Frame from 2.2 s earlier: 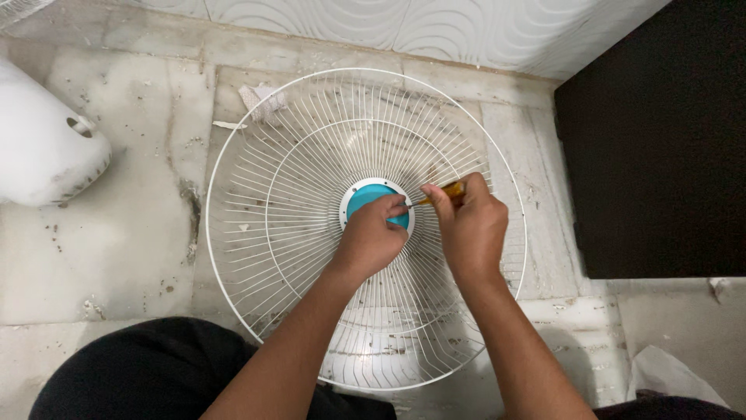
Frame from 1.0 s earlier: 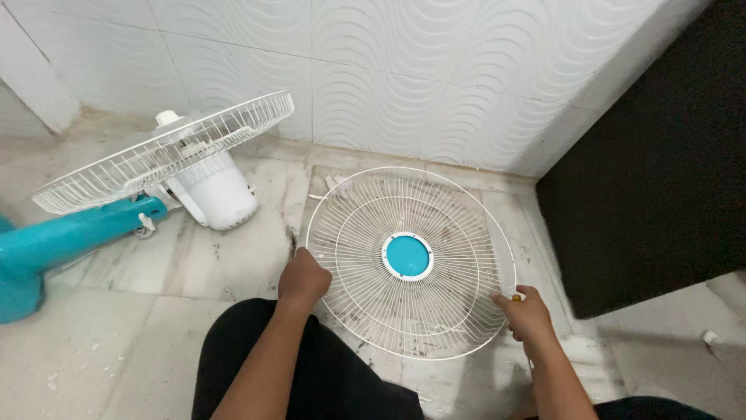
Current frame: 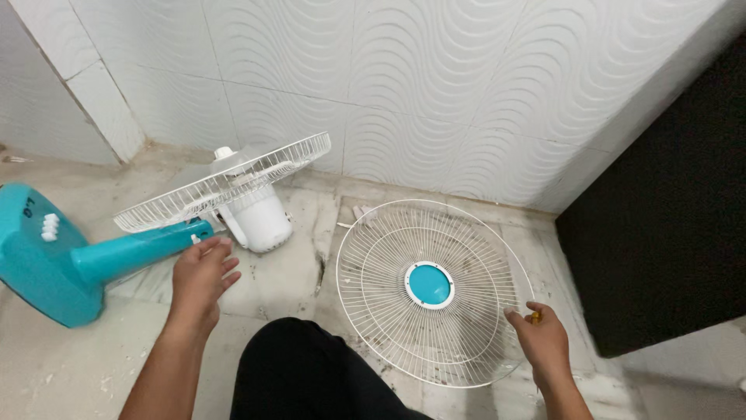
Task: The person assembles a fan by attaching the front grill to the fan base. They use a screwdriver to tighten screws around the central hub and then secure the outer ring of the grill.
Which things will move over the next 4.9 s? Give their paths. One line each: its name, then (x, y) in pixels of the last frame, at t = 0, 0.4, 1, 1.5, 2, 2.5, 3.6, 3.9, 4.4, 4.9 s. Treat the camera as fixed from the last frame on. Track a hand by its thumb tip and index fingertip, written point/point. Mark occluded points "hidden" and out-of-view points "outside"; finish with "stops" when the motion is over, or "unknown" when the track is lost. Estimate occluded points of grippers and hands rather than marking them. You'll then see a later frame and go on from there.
teal plastic outer ring: hidden hidden outside outside outside (258, 257) (435, 285) stops
yellow-handled screwdriver: (535, 317) (474, 284) outside outside outside (484, 237) (549, 299) (545, 292) (544, 290) (540, 283)
left hand: (227, 247)/(224, 241) (228, 265)/(224, 254) outside outside outside (29, 299)/(11, 274) (347, 267)/(340, 253) (346, 266)/(337, 261) (345, 257)/(339, 266) (345, 256)/(339, 268)
right hand: (506, 311)/(530, 306) (451, 282)/(448, 278) outside outside outside (453, 221)/(452, 216) (533, 300)/(535, 302) (531, 295)/(534, 293) (529, 285)/(533, 291) (529, 280)/(531, 284)

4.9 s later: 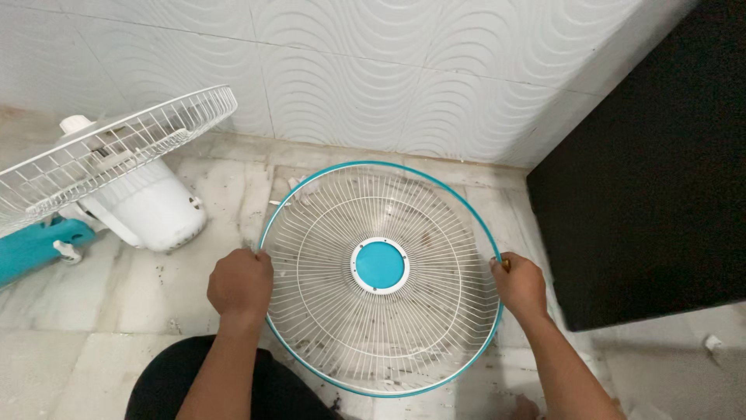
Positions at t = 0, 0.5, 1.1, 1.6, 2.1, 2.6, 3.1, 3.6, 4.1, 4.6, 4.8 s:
white wire fan grill with teal hub: (380, 272) (380, 274) (382, 274) (381, 275) (383, 271) (383, 272) (386, 276) (384, 267) (389, 277) (397, 264) (398, 270)
teal plastic outer ring: (381, 279) (380, 284) (384, 274) (378, 276) (378, 270) (379, 273) (384, 276) (386, 274) (389, 284) (398, 270) (401, 275)
yellow-handled screwdriver: (506, 265) (505, 253) (503, 254) (497, 253) (500, 251) (501, 252) (501, 251) (515, 265) (510, 260) (519, 249) (519, 247)
left hand: (262, 252)/(257, 266) (333, 180)/(328, 173) (353, 169)/(348, 175) (359, 172)/(346, 179) (360, 170)/(347, 177) (360, 171)/(346, 175) (356, 174)/(342, 183) (300, 189)/(291, 203) (299, 204)/(289, 218) (288, 261)/(284, 262) (284, 278)/(285, 269)
right hand: (494, 262)/(496, 266) (489, 250)/(495, 252) (487, 248)/(492, 257) (487, 250)/(492, 265) (487, 246)/(490, 254) (486, 246)/(490, 260) (487, 245)/(493, 262) (492, 260)/(497, 265) (493, 260)/(504, 276) (497, 249)/(513, 260) (497, 249)/(515, 258)

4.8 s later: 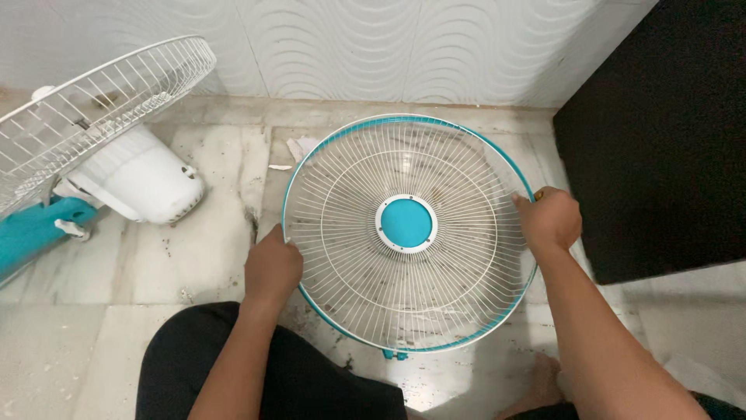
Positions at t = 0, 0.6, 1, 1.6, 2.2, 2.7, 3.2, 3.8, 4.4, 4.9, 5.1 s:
teal plastic outer ring: (410, 234) (409, 239) (410, 238) (404, 230) (406, 230) (408, 231) (393, 229) (393, 221) (385, 214) (368, 225) (363, 228)
yellow-handled screwdriver: (539, 196) (555, 216) (554, 213) (546, 284) (547, 279) (555, 244) (579, 327) (503, 314) (502, 314) stops
left hand: (288, 244)/(289, 235) (287, 256)/(286, 255) (289, 256)/(287, 254) (294, 254)/(291, 255) (298, 259)/(276, 252) (444, 352)/(457, 342) (470, 321)/(482, 297) (494, 290)/(499, 264) (494, 277)/(498, 247) (497, 263)/(504, 264) (493, 262)/(501, 263)
right hand: (514, 200)/(534, 208) (534, 228)/(540, 232) (533, 224)/(547, 225) (521, 275)/(517, 281) (525, 259)/(524, 269) (531, 228)/(533, 236) (626, 278)/(582, 291) (505, 332)/(503, 314) (501, 325)/(499, 308) (494, 325)/(504, 309) (491, 321)/(499, 308)

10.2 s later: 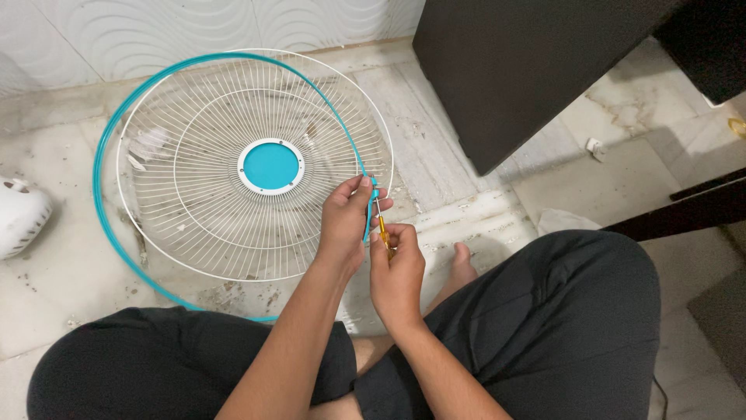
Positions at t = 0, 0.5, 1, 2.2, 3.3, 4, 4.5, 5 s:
teal plastic outer ring: (235, 187) (236, 186) (231, 182) (246, 158) (248, 146) (258, 140) (239, 137) (236, 132)
yellow-handled screwdriver: (382, 229) (382, 225) (379, 227) (412, 182) (413, 184) (412, 186) (405, 185) (401, 183)
left hand: (366, 178)/(374, 179) (367, 180)/(376, 180) (368, 177)/(375, 183) (378, 193)/(387, 197) (375, 194)/(384, 199) (381, 198)/(385, 203) (375, 194)/(380, 196) (375, 195)/(377, 197)
right hand: (375, 233)/(383, 231) (376, 231)/(380, 230) (373, 231)/(378, 233) (386, 190)/(388, 198) (384, 192)/(387, 194) (385, 194)/(392, 201) (386, 192)/(381, 192) (384, 192)/(378, 189)

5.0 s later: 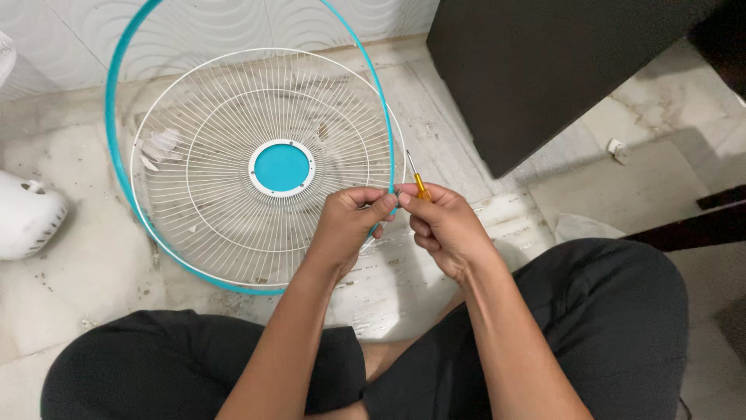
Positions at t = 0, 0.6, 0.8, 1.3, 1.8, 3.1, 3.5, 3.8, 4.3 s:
teal plastic outer ring: (252, 133) (264, 143) (268, 138) (253, 122) (276, 172) (292, 186) (279, 171) stops
left hand: (394, 199)/(396, 200) (390, 197)/(393, 201) (392, 199)/(393, 203) (400, 211)/(394, 212) (398, 219)/(390, 214) (124, 190)/(186, 215) (141, 200)/(150, 219) (144, 200)/(140, 205) (146, 204)/(146, 213)
right hand: (403, 196)/(397, 192) (403, 204)/(397, 196) (401, 199)/(398, 199) (397, 208)/(403, 219) (413, 185)/(409, 194) (406, 182)/(399, 189) (406, 182)/(406, 198) (414, 184)/(418, 189) (413, 181)/(413, 194)

